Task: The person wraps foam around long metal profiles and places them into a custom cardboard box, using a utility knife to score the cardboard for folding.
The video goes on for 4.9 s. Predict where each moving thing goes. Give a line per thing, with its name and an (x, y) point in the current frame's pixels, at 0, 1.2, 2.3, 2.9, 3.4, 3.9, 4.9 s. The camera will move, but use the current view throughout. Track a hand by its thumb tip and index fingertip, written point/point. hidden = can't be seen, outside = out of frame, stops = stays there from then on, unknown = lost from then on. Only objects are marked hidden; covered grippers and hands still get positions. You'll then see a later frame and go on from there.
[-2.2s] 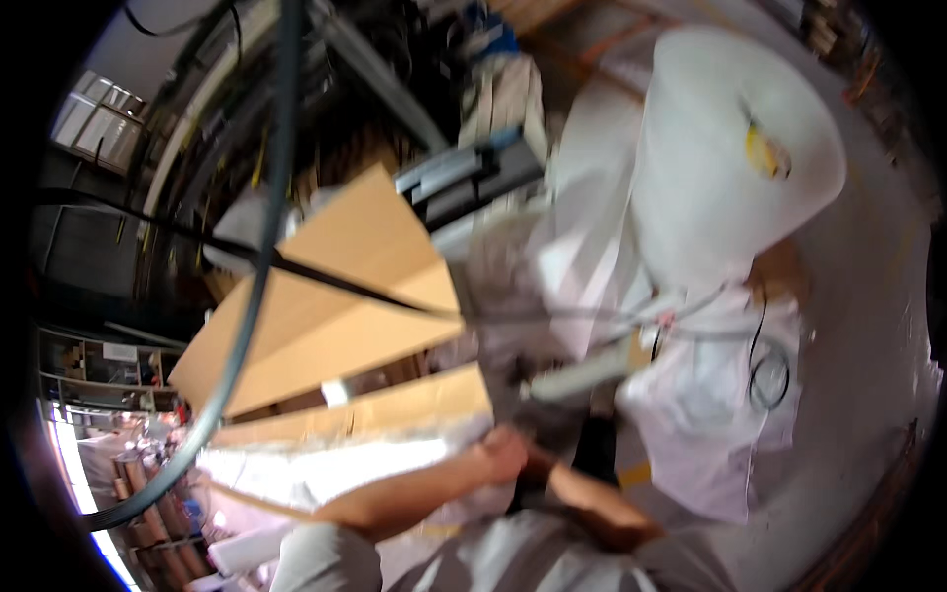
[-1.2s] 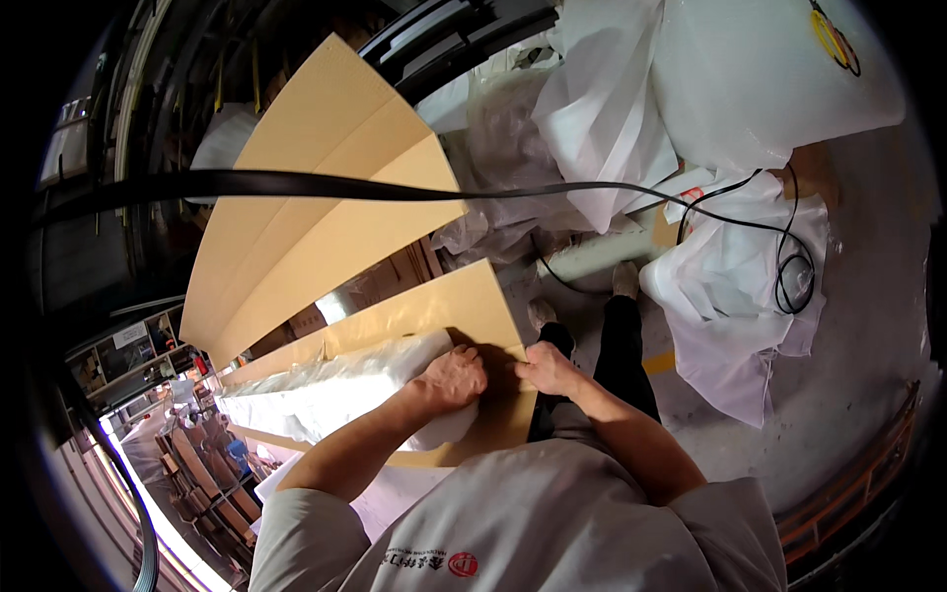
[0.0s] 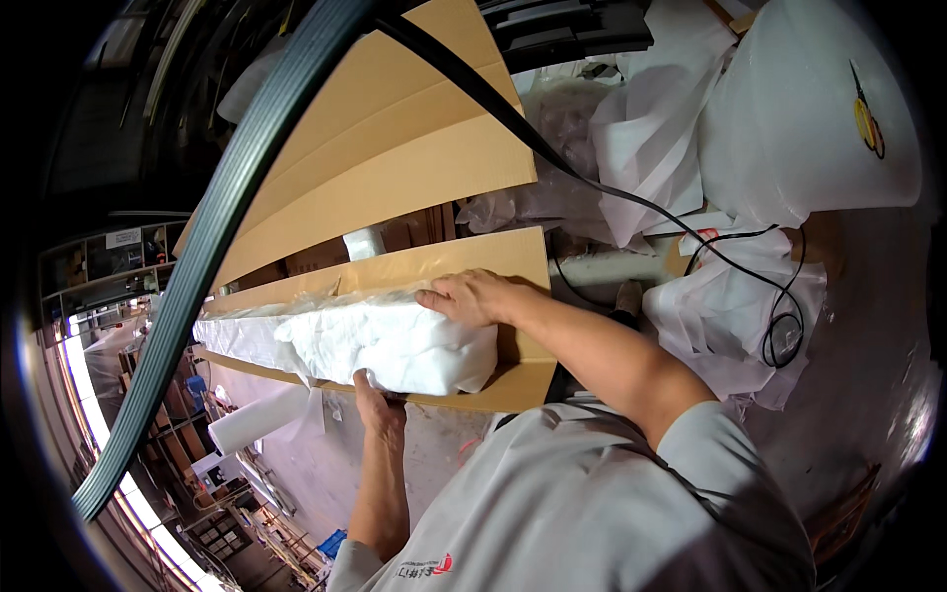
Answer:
yellow-handled scissors: (866, 115) (861, 105) (264, 452) (203, 362) (193, 352) (186, 333) (168, 317)
long foam-wrapped bundle of profiles: (303, 339) (220, 329) stops
long narrow cardboard sheet: (326, 284) (287, 294) (266, 386) (235, 378) (222, 360) (217, 347) (189, 342)
left hand: (360, 365)/(377, 355) (368, 351)/(378, 351) (330, 367)/(346, 366) (289, 365)/(299, 363) (239, 347)/(252, 349) (223, 335)/(237, 331) (189, 344)/(193, 345)
right hand: (419, 295)/(448, 304) (855, 112)/(864, 106) (289, 445)/(295, 400) (219, 355)/(223, 335) (201, 338)/(209, 334) (198, 325)/(203, 314) (181, 316)/(188, 305)

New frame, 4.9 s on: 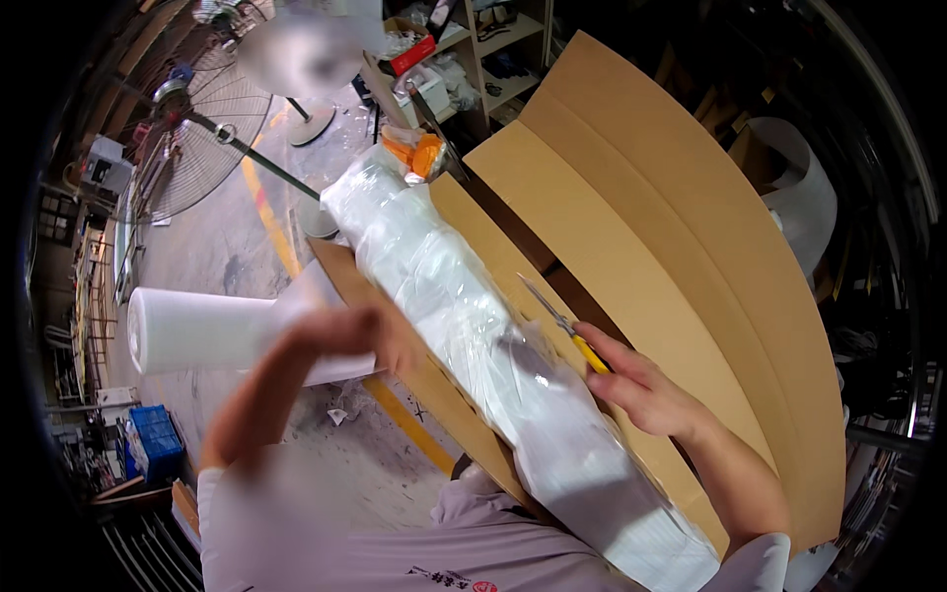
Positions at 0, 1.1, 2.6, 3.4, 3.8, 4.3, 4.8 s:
yellow-handled scissors: (579, 339) (424, 196) (583, 374) (630, 437) (653, 472) stops
long narrow cardboard sheet: (496, 451) (459, 408) (595, 345) (613, 380) (656, 415) (664, 441) (661, 446)
left hand: (399, 357)/(403, 362) (441, 187)/(431, 194) (516, 252)/(518, 250) (565, 312)/(539, 304) (588, 330)/(574, 320) (624, 411)/(618, 402) (641, 439)/(637, 431)
right hand: (595, 382)/(584, 327) (420, 202)/(436, 218) (586, 399)/(590, 376) (639, 459)/(635, 439) (659, 490)/(655, 474) (658, 481)/(655, 478) (665, 489)/(655, 484)

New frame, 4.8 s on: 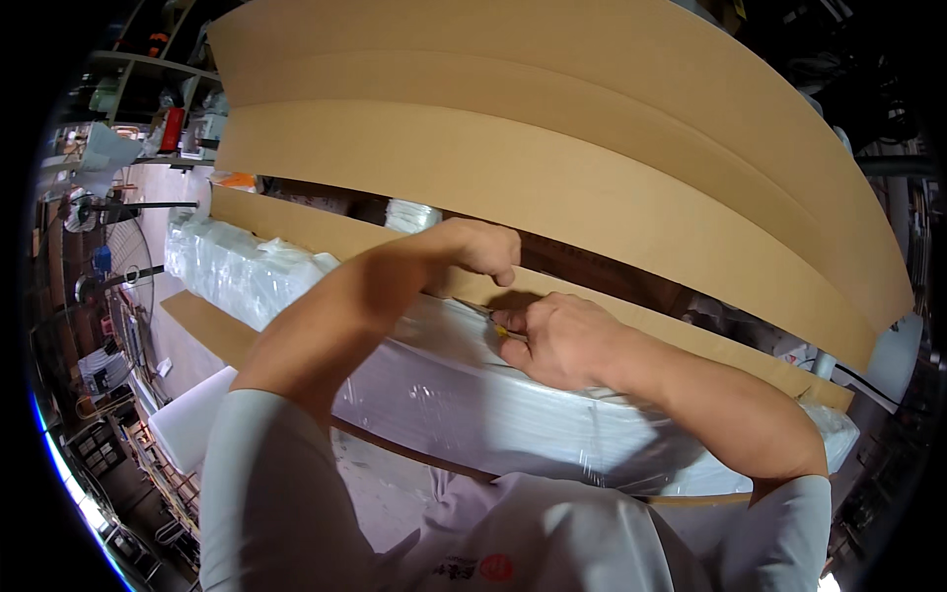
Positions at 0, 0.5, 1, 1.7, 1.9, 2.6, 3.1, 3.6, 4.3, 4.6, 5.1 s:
yellow-handled scissors: (497, 324) (677, 363) (792, 391) (800, 395) (814, 399) (855, 410) (855, 408) (868, 414) stops
long narrow cardboard sheet: (471, 287) (548, 306) (674, 348) (707, 352) (727, 359) (792, 381) (788, 382) (827, 391) (824, 391) (837, 394) (857, 396)
left hand: (499, 285)/(490, 278) (536, 303)/(525, 291) (661, 340)/(652, 327) (704, 357)/(700, 347) (720, 366)/(714, 353) (774, 379)/(766, 365) (784, 385)/(776, 374) (797, 384)/(789, 377) (796, 383)/(791, 375) (803, 384)/(796, 375) (830, 391)/(826, 383)
right hand: (507, 348)/(517, 340) (656, 391)/(646, 369) (744, 403)/(730, 385) (778, 414)/(767, 405) (793, 418)/(784, 408) (820, 422)/(811, 406) (833, 423)/(824, 406) (843, 423)/(834, 411) (849, 418)/(841, 407) (853, 418)/(847, 411) (859, 422)/(855, 419)

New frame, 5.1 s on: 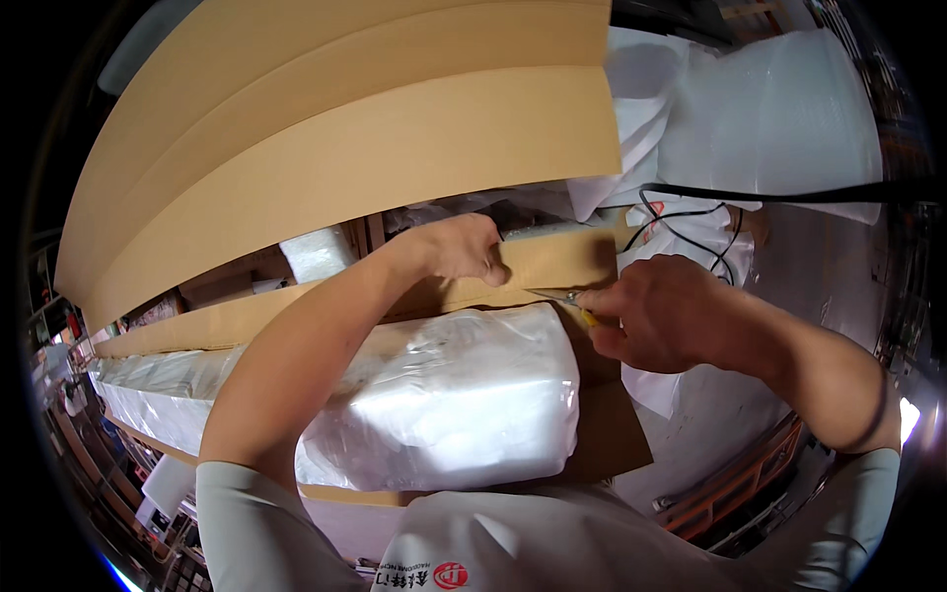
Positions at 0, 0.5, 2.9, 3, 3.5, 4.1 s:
yellow-handled scissors: (582, 306) (680, 286) hidden hidden hidden hidden
long narrow cardboard sheet: (244, 323) (233, 321) (204, 444) (197, 439) (176, 333) (189, 352)
left hand: (489, 273)/(473, 261) (478, 280)/(461, 272) (238, 464)/(217, 448) (227, 457)/(207, 440) (202, 451)/(183, 428) (176, 355)/(186, 350)
right hand: (603, 332)/(617, 317) (682, 314)/(681, 301) (259, 374)/(274, 335) (236, 339)/(260, 305) (236, 323)/(257, 308) (198, 360)/(241, 336)

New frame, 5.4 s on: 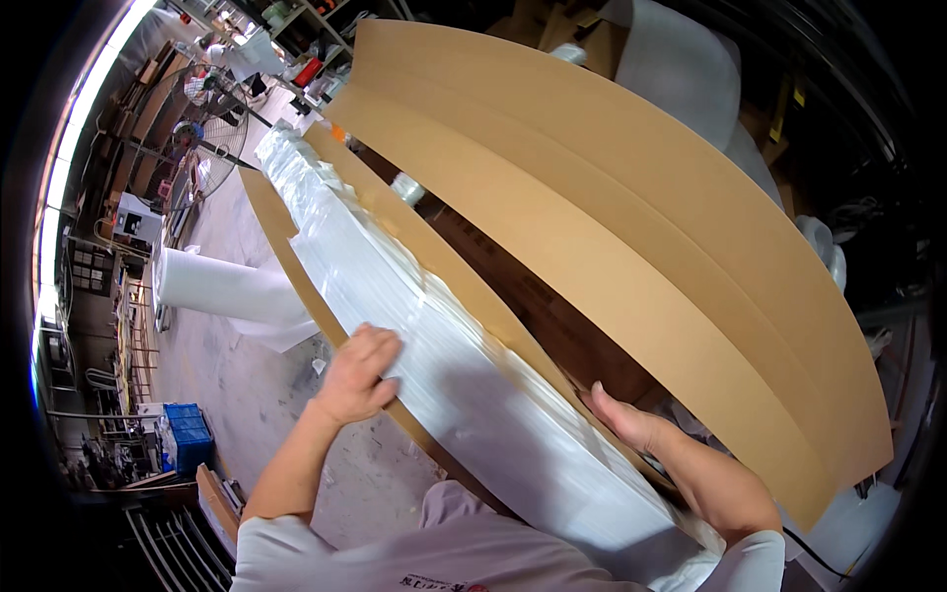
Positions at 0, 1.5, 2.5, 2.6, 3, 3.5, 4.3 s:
long narrow cardboard sheet: (496, 318) (306, 262) (274, 203) (274, 202) (282, 219) (293, 246) (371, 212)
left hand: (402, 379)/(407, 342) (275, 253)/(285, 238) (295, 215)/(301, 217) (293, 214)/(299, 216) (289, 206)/(296, 207) (285, 194)/(292, 195) (270, 201)/(285, 199)
right hand: (595, 385)/(572, 400) (357, 153)/(358, 175) (290, 139)/(304, 130) (284, 150)/(299, 132) (308, 157)/(318, 149) (322, 170)/(334, 167) (379, 204)/(384, 224)

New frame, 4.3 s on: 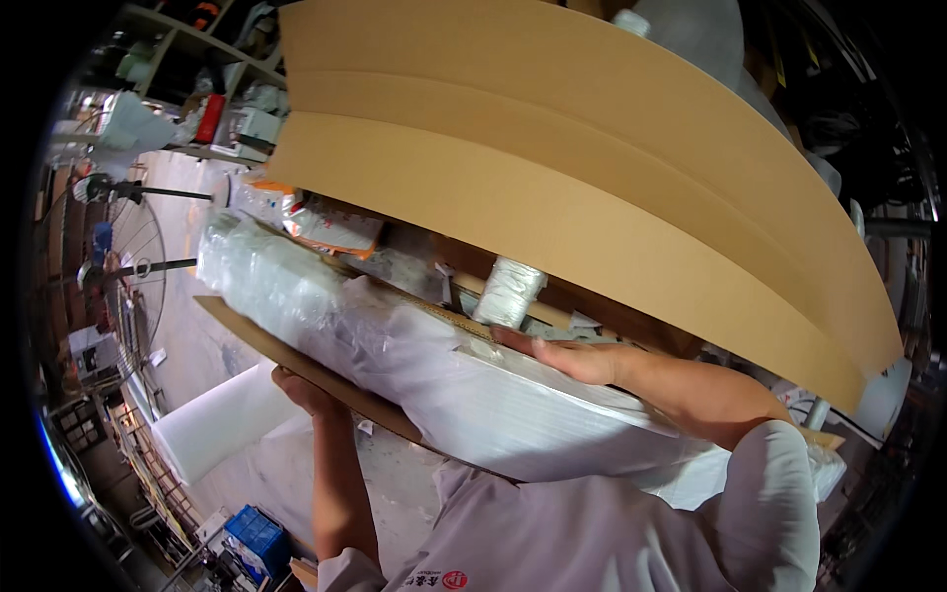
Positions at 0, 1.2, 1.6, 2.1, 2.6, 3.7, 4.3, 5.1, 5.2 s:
long narrow cardboard sheet: (473, 327) (710, 417) (703, 395) (769, 435) (792, 439) (784, 439) (690, 521) (578, 578) (578, 578)
wide creased cardboard sheet: (592, 163) (592, 163) (592, 163) (592, 163) (592, 163) (809, 297) (772, 250) (726, 458) (724, 449)
left hand: (280, 359)/(297, 341) (593, 373)/(574, 366) (586, 358)/(564, 350) (643, 373)/(632, 356) (763, 424)/(753, 414) (772, 423)/(770, 416) (723, 474)/(724, 466) (623, 499)/(656, 481) (619, 491)/(644, 479)
right hand: (538, 346)/(505, 338) (741, 416)/(732, 424) (770, 420)/(758, 422) (790, 420)/(776, 433) (824, 430)/(816, 437) (815, 393)/(828, 367) (826, 389)/(830, 371) (786, 534)/(787, 524) (786, 535)/(786, 526)

